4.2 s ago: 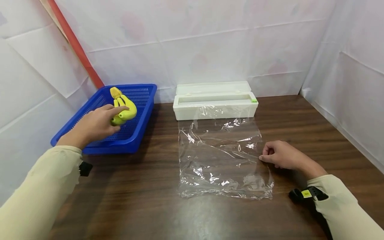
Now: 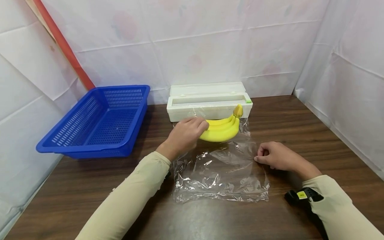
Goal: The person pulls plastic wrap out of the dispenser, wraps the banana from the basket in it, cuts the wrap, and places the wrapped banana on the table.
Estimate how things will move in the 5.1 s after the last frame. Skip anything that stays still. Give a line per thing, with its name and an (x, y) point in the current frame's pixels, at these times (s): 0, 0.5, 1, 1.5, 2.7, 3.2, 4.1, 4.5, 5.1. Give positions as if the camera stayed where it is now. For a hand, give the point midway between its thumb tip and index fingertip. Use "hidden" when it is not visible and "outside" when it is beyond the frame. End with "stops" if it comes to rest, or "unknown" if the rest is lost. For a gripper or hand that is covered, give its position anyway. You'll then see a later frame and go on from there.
yellow banana bunch: (220, 130) (221, 133) (222, 137) (224, 140) (218, 140) (218, 140) (215, 139) stops
left hand: (196, 129) (197, 130) (197, 133) (200, 135) (197, 146) (197, 144) (193, 142) (190, 140) (185, 151)

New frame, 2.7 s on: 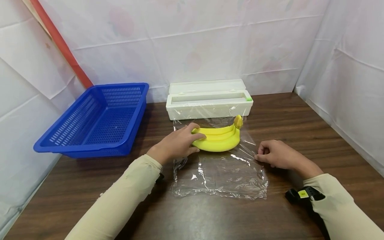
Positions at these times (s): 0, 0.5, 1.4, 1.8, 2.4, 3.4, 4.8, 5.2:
clear plastic wrap sheet: (218, 158) (218, 158) (218, 158) (218, 158) (218, 158) (216, 158) (216, 155) (215, 151)
left hand: (197, 145) (197, 143) (193, 141) (190, 139) (185, 150) (191, 187) (181, 188) (180, 175)
right hand: (254, 159) (254, 158) (254, 158) (253, 157) (254, 155) (242, 157) (245, 192) (240, 178)

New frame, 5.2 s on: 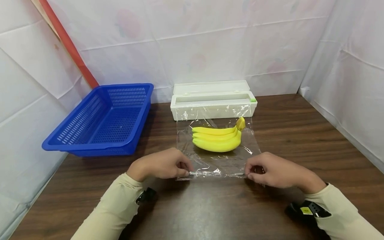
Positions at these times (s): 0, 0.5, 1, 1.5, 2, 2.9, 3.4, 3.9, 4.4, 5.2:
clear plastic wrap sheet: (218, 151) (217, 144) (218, 139) (218, 135) stops
left hand: (184, 175) (182, 156) (185, 141) (186, 134) (187, 129) (193, 127) (194, 126) (190, 123) (184, 125) (193, 128)
right hand: (244, 178) (243, 156) (245, 142) (243, 128) (241, 119) (238, 115) (238, 115) (238, 115) (240, 119) (235, 119)

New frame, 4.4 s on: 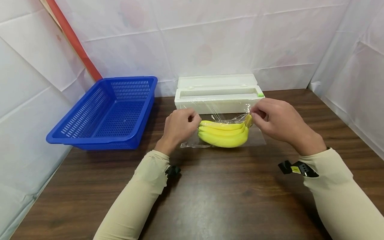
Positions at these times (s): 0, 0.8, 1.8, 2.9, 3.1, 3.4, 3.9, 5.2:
left hand: (189, 120) (199, 124) (202, 125) (199, 124) (196, 121) (195, 120) (195, 121) (192, 132)
right hand: (249, 115) (243, 114) (243, 117) (242, 121) stops

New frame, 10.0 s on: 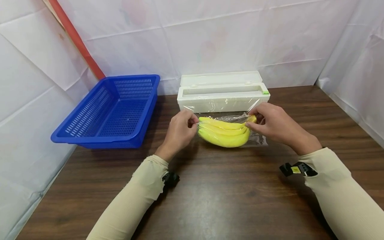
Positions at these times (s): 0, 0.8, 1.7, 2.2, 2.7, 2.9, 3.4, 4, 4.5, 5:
left hand: (190, 123) (192, 124) (191, 128) (192, 128) (192, 129) (193, 131) (193, 130) (192, 130) (192, 130) (194, 127)
right hand: (244, 122) (245, 119) (248, 121) (251, 121) (251, 119) (252, 119) (248, 119) stops

